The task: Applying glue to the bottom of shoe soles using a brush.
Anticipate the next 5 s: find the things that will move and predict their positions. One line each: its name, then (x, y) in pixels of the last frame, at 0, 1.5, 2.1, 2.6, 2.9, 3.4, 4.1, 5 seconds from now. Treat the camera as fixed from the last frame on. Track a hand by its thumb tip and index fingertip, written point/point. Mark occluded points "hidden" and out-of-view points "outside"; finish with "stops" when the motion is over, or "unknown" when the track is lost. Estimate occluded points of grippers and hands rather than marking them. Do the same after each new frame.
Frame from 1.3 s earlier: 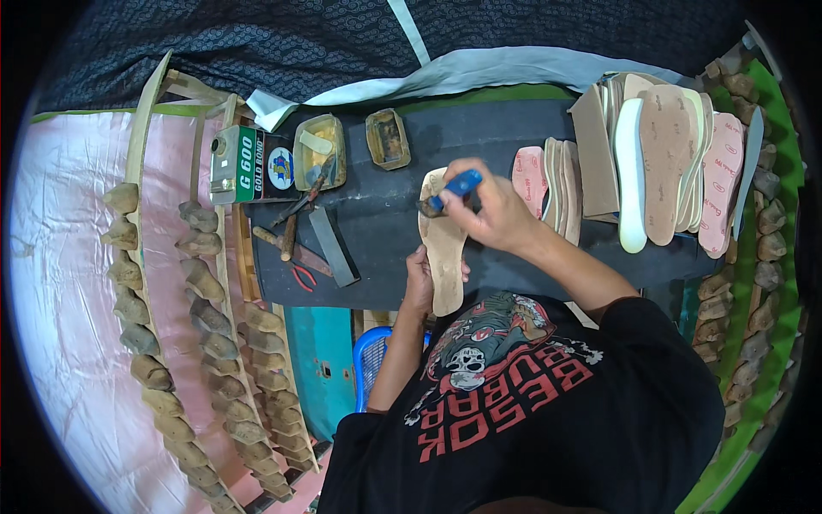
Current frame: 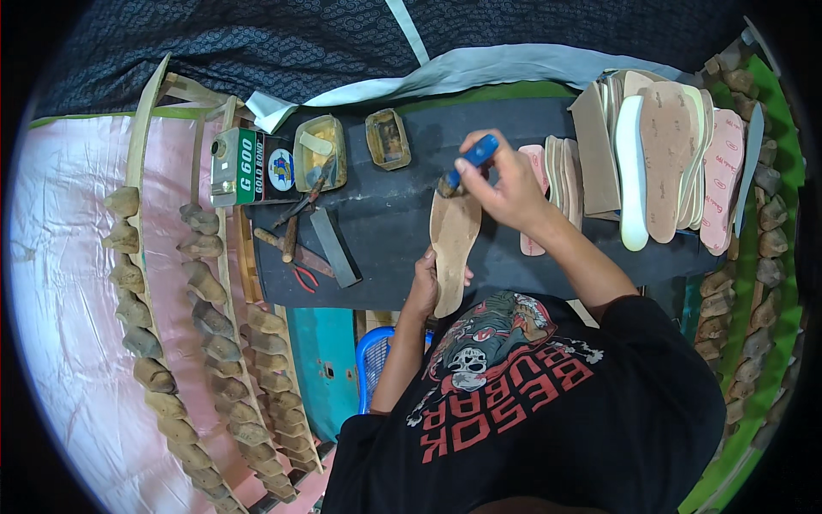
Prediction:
tan shoe sole: (452, 244) (451, 243) (448, 244) (450, 244) (450, 244) (428, 240) (407, 236) (429, 236)
blue-handled glue brush: (467, 164) (477, 175) (485, 167) (483, 162) (463, 173) (412, 137) (429, 128) (458, 168)
left hand: (429, 247)/(457, 248) (425, 245)/(451, 238) (421, 247)/(448, 238) (422, 246)/(450, 238) (423, 246)/(449, 235) (403, 249)/(423, 227) (382, 246)/(398, 224) (400, 248)/(419, 222)
right hand: (461, 169)/(468, 152) (483, 186)/(471, 174) (494, 181)/(478, 174) (482, 168)/(480, 158) (462, 181)/(463, 169) (412, 144)/(410, 132) (422, 132)/(420, 126) (456, 179)/(456, 164)

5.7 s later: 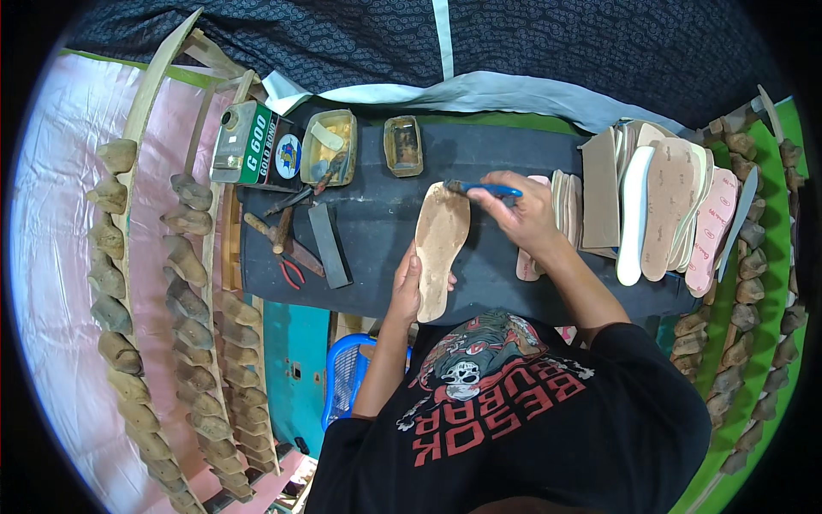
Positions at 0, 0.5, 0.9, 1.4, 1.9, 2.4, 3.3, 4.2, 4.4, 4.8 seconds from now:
tan shoe sole: (439, 249) (443, 248) (441, 250) (435, 249) (420, 251) (407, 251) (434, 239) (444, 242) stops
blue-handled glue brush: (483, 189) (485, 192) (489, 185) (495, 163) (426, 158) (429, 154) (468, 217) (474, 229) (483, 215) (473, 242)
left hand: (412, 255)/(428, 234) (418, 254)/(435, 233) (415, 255)/(433, 236) (409, 255)/(428, 235) (395, 258)/(412, 238) (386, 264)/(395, 237) (412, 256)/(421, 228) unknown
right hand: (473, 200)/(485, 188) (478, 193)/(487, 184) (480, 187)/(486, 180) (486, 168)/(493, 157) (425, 165)/(423, 151) (428, 161)/(429, 148) (461, 227)/(465, 215) (469, 227)/(474, 213) (475, 222)/(480, 211) (468, 243)/(472, 230)

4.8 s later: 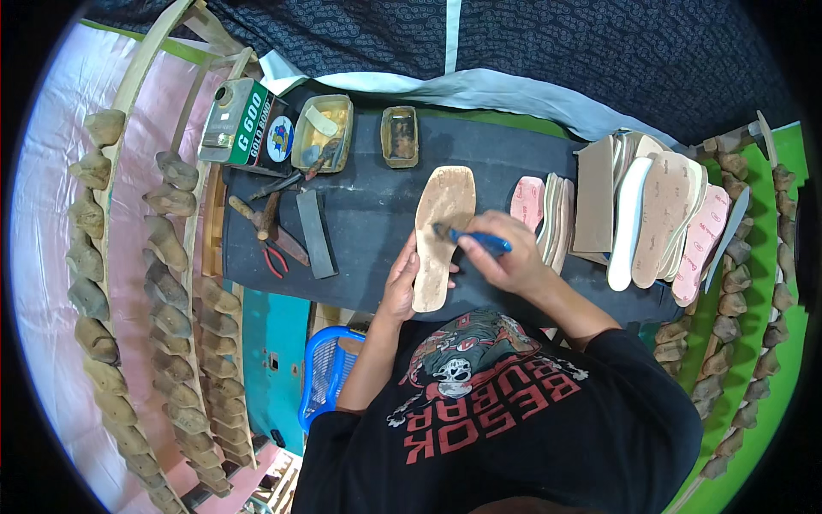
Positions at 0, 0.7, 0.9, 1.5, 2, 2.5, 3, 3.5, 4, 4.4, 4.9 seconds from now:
tan shoe sole: (439, 236) (416, 243) (405, 241) (386, 234) (414, 230) (413, 232) (410, 232) (413, 228) (389, 233) (374, 236) (405, 225)
blue-handled glue brush: (471, 239) (429, 148) (418, 151) (449, 150) (445, 235) (457, 219) (454, 231) (453, 256) (450, 149) (420, 147) (464, 142)
left hand: (415, 254)/(428, 227) (395, 257)/(401, 233) (385, 258)/(390, 233) (368, 251)/(372, 226) (392, 245)/(395, 219) (390, 250)/(394, 222) (386, 249)/(391, 221) (386, 246)/(393, 219) (369, 251)/(374, 227) (356, 257)/(360, 232) (384, 244)/(389, 217)
right hand: (466, 239)/(471, 226) (430, 155)/(429, 139) (418, 157)/(417, 145) (448, 153)/(449, 144) (448, 244)/(446, 226) (454, 232)/(456, 214) (458, 238)/(459, 223) (456, 260)/(455, 245) (447, 158)/(447, 145) (417, 150)/(419, 140) (459, 148)/(460, 136)

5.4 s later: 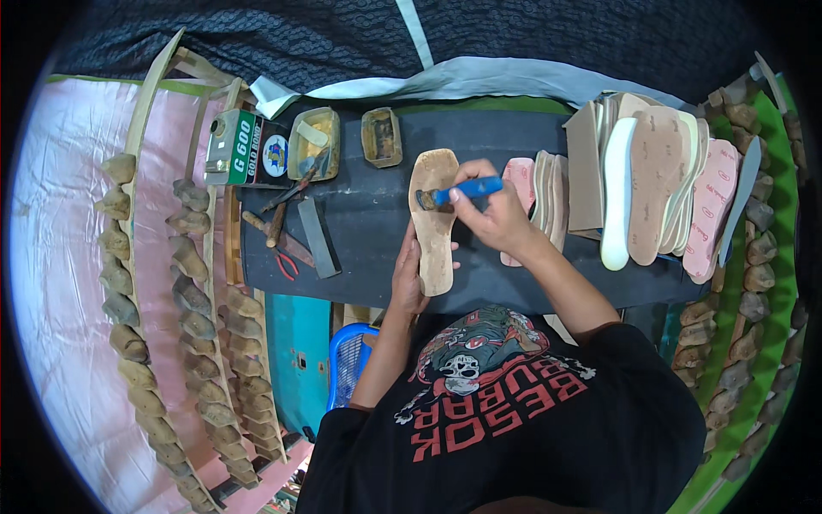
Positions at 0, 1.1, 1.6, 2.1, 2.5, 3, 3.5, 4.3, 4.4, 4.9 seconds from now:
tan shoe sole: (434, 221) (443, 225) (443, 216) (459, 209) (452, 203) (446, 205) (450, 206) (431, 204) (427, 206) (429, 214)
blue-handled glue brush: (459, 193) (445, 235) (443, 250) (477, 230) (470, 238) (457, 233) (449, 222) (412, 254) (420, 244) (424, 216)
left hand: (414, 239)/(419, 214) (414, 240)/(431, 208) (415, 238)/(433, 205) (429, 232)/(452, 197) (420, 225)/(441, 189) (417, 226)/(438, 190) (420, 228)/(440, 196) (405, 228)/(420, 194) (399, 228)/(417, 194) (404, 236)/(419, 202)
right hand: (455, 198)/(460, 187) (442, 248)/(443, 229) (447, 260)/(448, 239) (480, 247)/(476, 225) (469, 251)/(470, 230) (454, 247)/(456, 226) (443, 233)/(448, 217) (408, 255)/(415, 242) (412, 248)/(419, 235) (414, 218)/(423, 202)

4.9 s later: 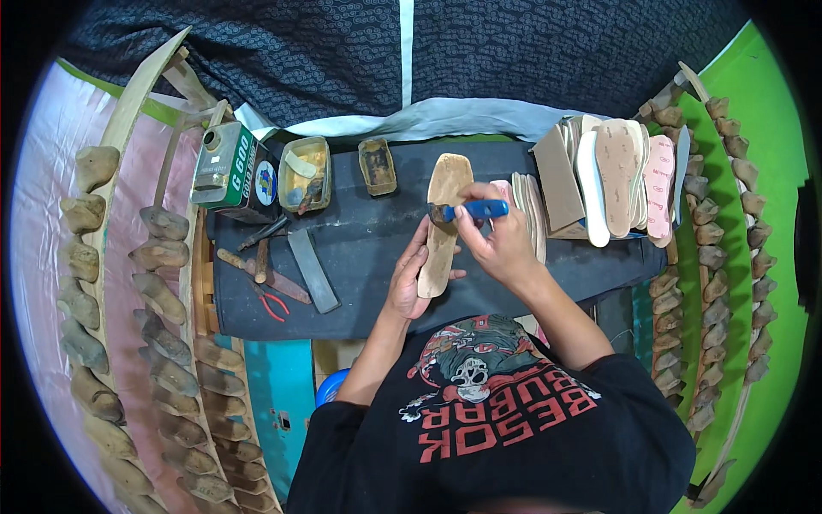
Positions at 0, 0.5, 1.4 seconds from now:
left hand: (425, 247)/(431, 217) (412, 233)/(425, 207) (405, 235)/(447, 214)
right hand: (459, 214)/(467, 199) (457, 227)/(463, 216) (471, 216)/(478, 205)

